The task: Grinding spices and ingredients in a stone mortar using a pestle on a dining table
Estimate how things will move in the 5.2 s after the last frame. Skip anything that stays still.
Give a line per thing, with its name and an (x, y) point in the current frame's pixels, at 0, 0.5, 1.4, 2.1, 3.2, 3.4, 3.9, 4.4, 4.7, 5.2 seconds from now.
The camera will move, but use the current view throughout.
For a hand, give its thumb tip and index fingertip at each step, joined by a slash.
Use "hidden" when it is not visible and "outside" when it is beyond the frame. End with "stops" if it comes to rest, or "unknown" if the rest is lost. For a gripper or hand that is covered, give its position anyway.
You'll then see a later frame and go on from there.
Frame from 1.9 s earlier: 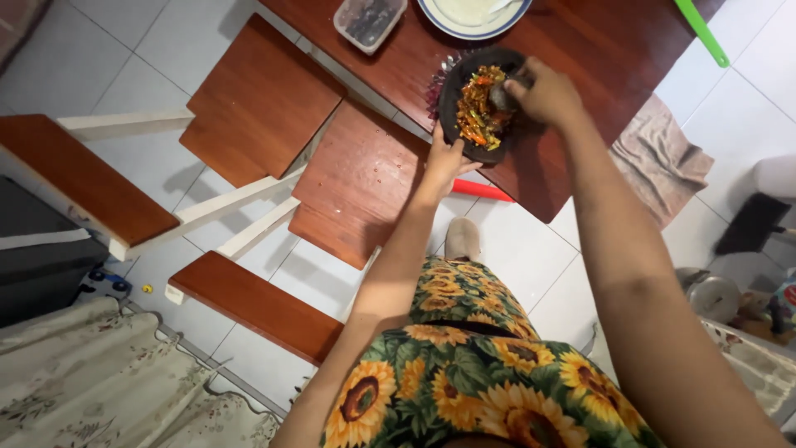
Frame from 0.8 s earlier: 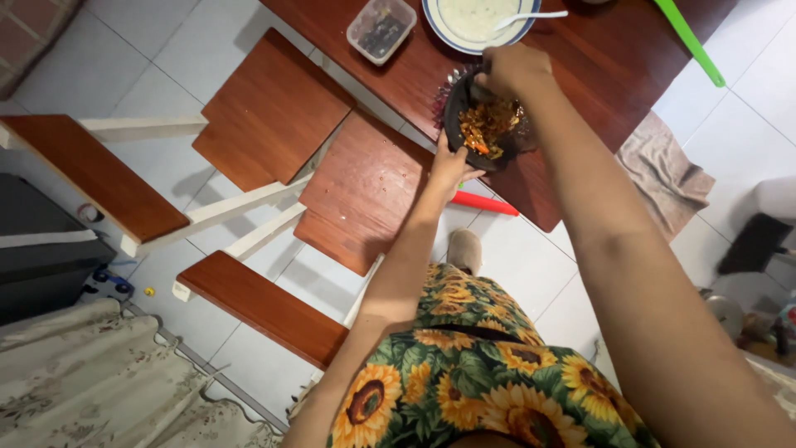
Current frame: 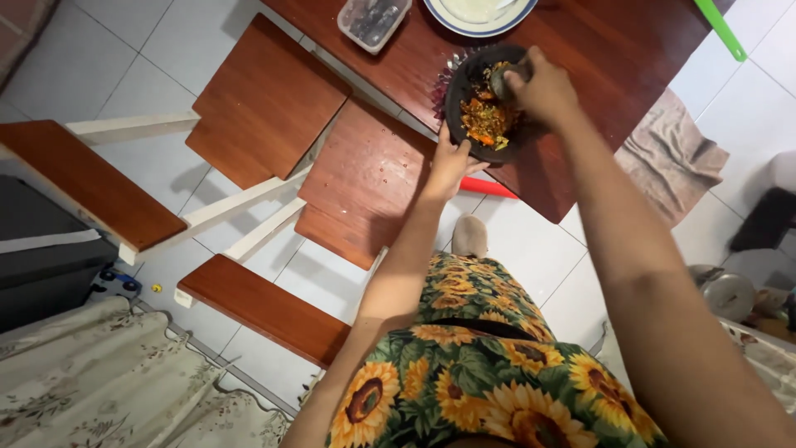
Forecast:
dark grey stone pestle: (507, 82) (498, 100) (501, 87) (505, 107) (505, 113) (494, 122) (511, 83) (485, 94) (492, 105) (527, 69)
right hand: (506, 73)/(522, 63) (488, 108)/(500, 89) (498, 79)/(515, 58) (500, 94)/(511, 73) (502, 105)/(515, 88) (488, 129)/(502, 114) (512, 72)/(520, 69) (480, 99)/(485, 80) (481, 115)/(492, 96) (525, 57)/(538, 43)

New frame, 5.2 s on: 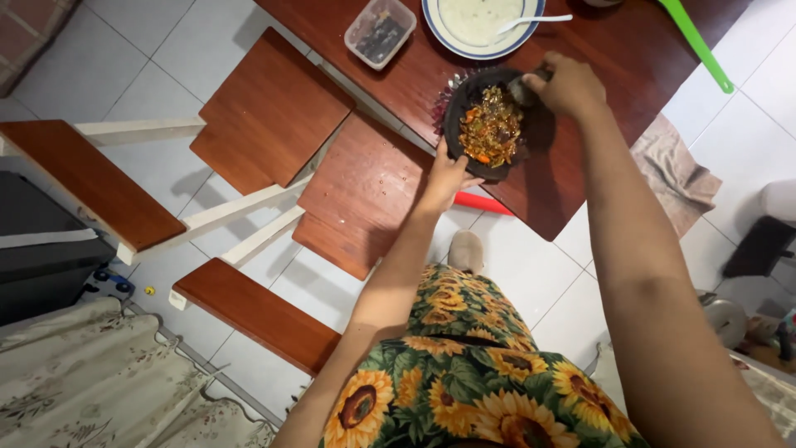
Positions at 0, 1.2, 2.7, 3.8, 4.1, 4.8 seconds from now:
dark grey stone pestle: (527, 88) (518, 142) (486, 130) (496, 115) (500, 98) (478, 144)
right hand: (526, 77)/(538, 64) (515, 141)/(526, 127) (479, 143)/(488, 121) (492, 122)/(501, 104) (498, 89)/(511, 80) (473, 156)/(483, 143)

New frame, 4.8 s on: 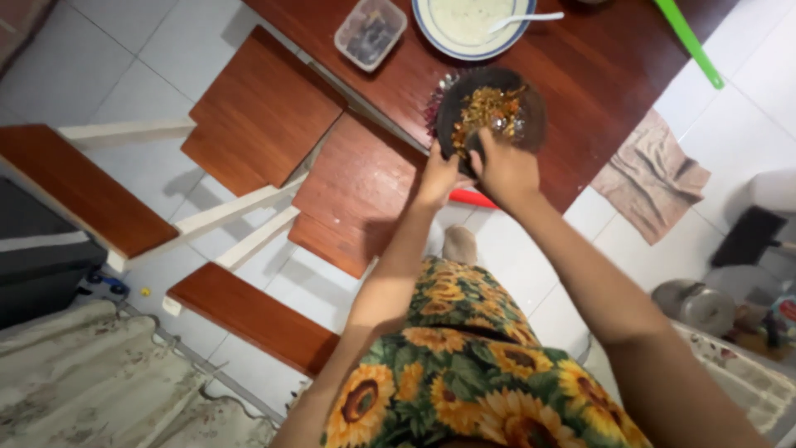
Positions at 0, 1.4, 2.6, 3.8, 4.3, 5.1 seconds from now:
dark grey stone pestle: (476, 142) (518, 117) (514, 90) (477, 141) (498, 100) (488, 136)
right hand: (471, 154)/(481, 140) (521, 106)/(526, 113) (513, 78)/(524, 80) (474, 153)/(483, 138) (496, 83)/(510, 87) (483, 147)/(496, 134)

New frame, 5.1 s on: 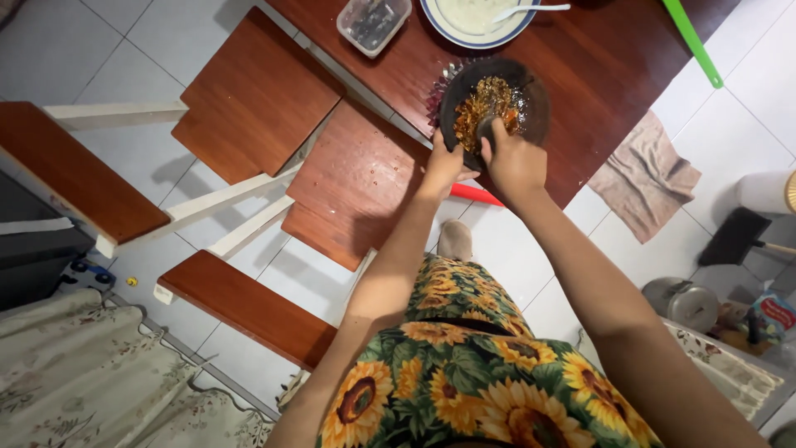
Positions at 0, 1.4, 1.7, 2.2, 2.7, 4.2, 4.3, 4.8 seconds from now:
dark grey stone pestle: (489, 131) (504, 103) (515, 92) (490, 117) (516, 123) (504, 137) (489, 143) (499, 105)
right hand: (484, 141)/(497, 128) (504, 93)/(518, 85) (514, 83)/(531, 64) (484, 122)/(497, 106) (512, 120)/(533, 104) (502, 140)/(517, 120) (487, 155)/(494, 136) (496, 100)/(509, 83)

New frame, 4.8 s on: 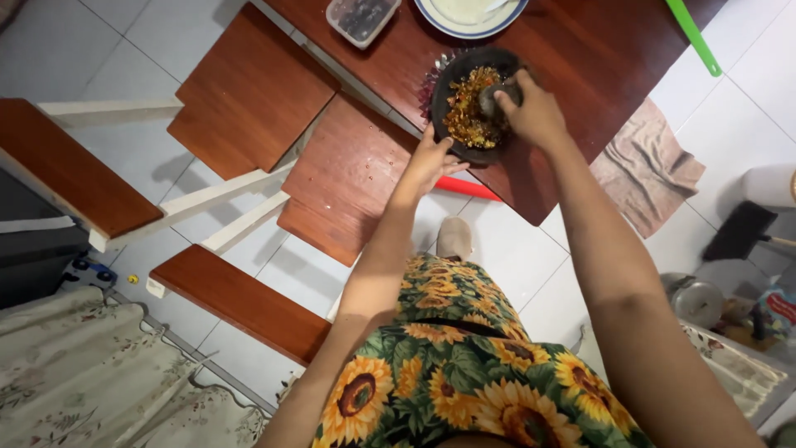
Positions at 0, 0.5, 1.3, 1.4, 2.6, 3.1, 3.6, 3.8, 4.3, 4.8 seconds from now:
dark grey stone pestle: (499, 98) (454, 129) (478, 136) (480, 127) (484, 106) (459, 95) (466, 118) (479, 108) (482, 100) (484, 109)
right hand: (496, 93)/(509, 75) (452, 140)/(461, 122) (472, 151)/(483, 132) (473, 143)/(482, 117) (481, 101)/(495, 84) (453, 89)/(456, 65) (462, 130)/(475, 111) (477, 102)/(495, 81) (477, 96)/(490, 81) (480, 110)/(493, 90)

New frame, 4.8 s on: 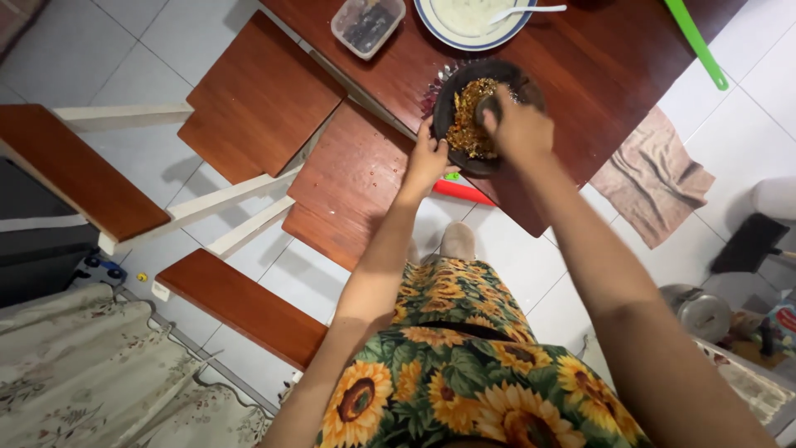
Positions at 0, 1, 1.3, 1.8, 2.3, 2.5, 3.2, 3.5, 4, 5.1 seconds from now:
dark grey stone pestle: (490, 112) (473, 129) (496, 100) (481, 118) (480, 74) (470, 98) (515, 113) (532, 125) (482, 111) (536, 113)
left hand: (444, 140)/(433, 114) (450, 142)/(434, 115) (451, 144)/(435, 119) (450, 142)/(434, 118) (448, 138)/(435, 112) (449, 138)/(435, 112) (446, 137)/(430, 114) (444, 136)/(429, 113) (447, 136)/(431, 112) (493, 156)/(478, 141)
right hand: (486, 113)/(499, 93) (467, 141)/(478, 122) (489, 102)/(506, 81) (474, 130)/(488, 114) (476, 65)/(490, 51) (466, 91)/(476, 71) (513, 88)/(512, 97) (535, 97)/(527, 106) (476, 114)/(488, 93) (557, 92)/(530, 125)

